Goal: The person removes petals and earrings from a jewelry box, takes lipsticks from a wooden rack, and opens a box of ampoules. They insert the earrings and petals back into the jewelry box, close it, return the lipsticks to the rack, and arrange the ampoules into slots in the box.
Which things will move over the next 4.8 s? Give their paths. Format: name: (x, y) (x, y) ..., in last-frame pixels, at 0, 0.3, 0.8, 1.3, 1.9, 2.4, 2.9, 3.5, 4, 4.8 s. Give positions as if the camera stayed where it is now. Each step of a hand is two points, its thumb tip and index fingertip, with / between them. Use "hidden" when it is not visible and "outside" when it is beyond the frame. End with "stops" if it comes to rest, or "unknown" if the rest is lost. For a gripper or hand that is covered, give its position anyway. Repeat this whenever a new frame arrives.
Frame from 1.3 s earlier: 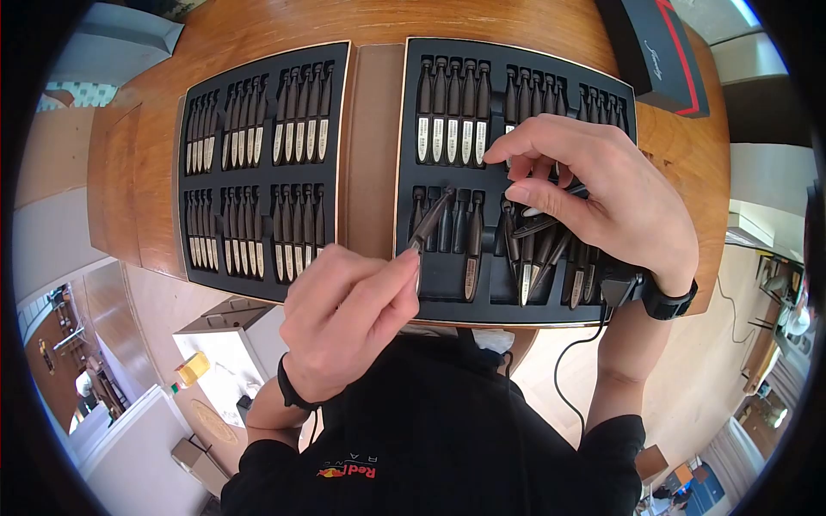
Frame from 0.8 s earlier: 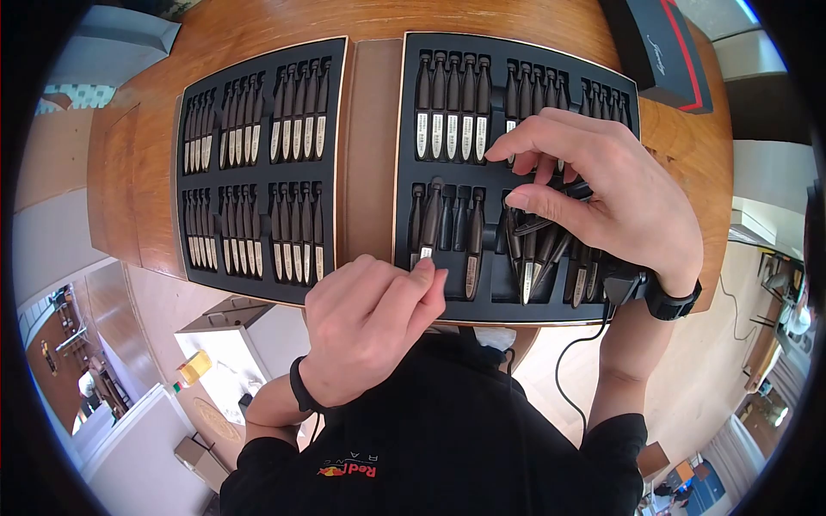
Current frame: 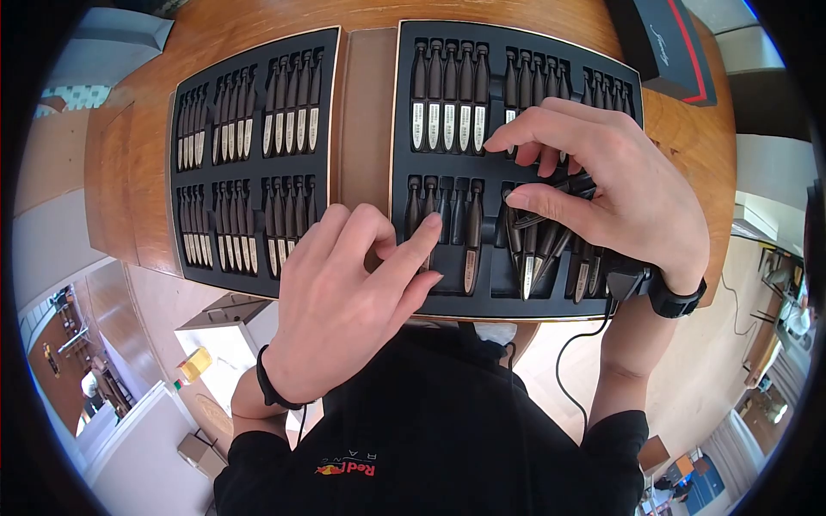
dark brown ampoule with pale label: (534, 221) (534, 221) (534, 221) (556, 208) (522, 243) (428, 218) (433, 231) (446, 221) stops
dark brown ampoule with pale label: hidden hidden hidden hidden hidden (561, 185) (561, 185) (561, 185) (567, 187) (542, 240)
left hand: (418, 280)/(434, 226) (423, 280)/(435, 225) (452, 281)/(477, 232) (458, 277)/(479, 237) (482, 264)/(478, 242) (389, 255)/(385, 254) (404, 281)/(402, 305) (446, 299)/(454, 270) (436, 283)/(441, 264) (470, 286)/(497, 265)
right hand: (521, 197)/(504, 148) (522, 196)/(504, 146) (521, 197)/(508, 147) (551, 220)/(541, 186) (529, 254)/(526, 217) (530, 201)/(508, 145) (534, 215)/(498, 153) (537, 218)/(504, 156) (573, 195)/(563, 166) (527, 266)/(524, 233)

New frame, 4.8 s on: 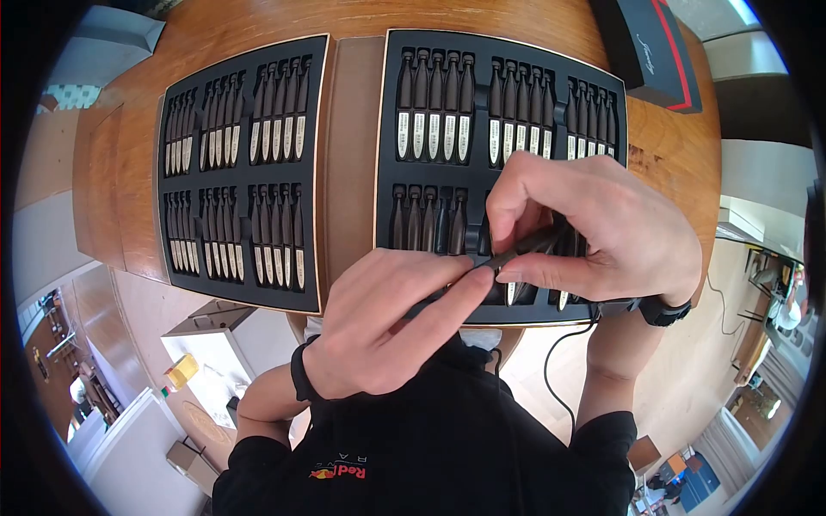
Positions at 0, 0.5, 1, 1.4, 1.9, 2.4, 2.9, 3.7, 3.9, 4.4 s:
dark brown ampoule with pale label: (524, 248) (476, 236) (434, 236) (442, 234) stops
dark brown ampoule with pale label: (511, 292) (511, 292) (511, 292) (511, 292) (511, 292) (514, 243) (511, 246) (528, 251) stops
dark brown ampoule with pale label: (497, 242) (497, 242) (497, 242) (497, 242) (497, 242) (497, 242) (497, 242) (490, 220) (492, 216) (489, 228)
left hand: (454, 293)/(480, 272) (428, 274)/(443, 260) (426, 282)/(422, 286) (444, 293)/(445, 265) (427, 289)/(443, 252) (435, 290)/(446, 250) (460, 299)/(469, 261) (494, 272)/(502, 230) (495, 270)/(503, 229) (477, 279)/(493, 244)
right hand: (510, 273)/(507, 241) (504, 225)/(489, 203) (504, 193)/(492, 164) (513, 190)/(508, 157) (522, 240)/(514, 200) (525, 249)/(519, 209) (526, 254)/(521, 219) (542, 248)/(540, 223) (544, 237)/(539, 219) (540, 235)/(536, 213)

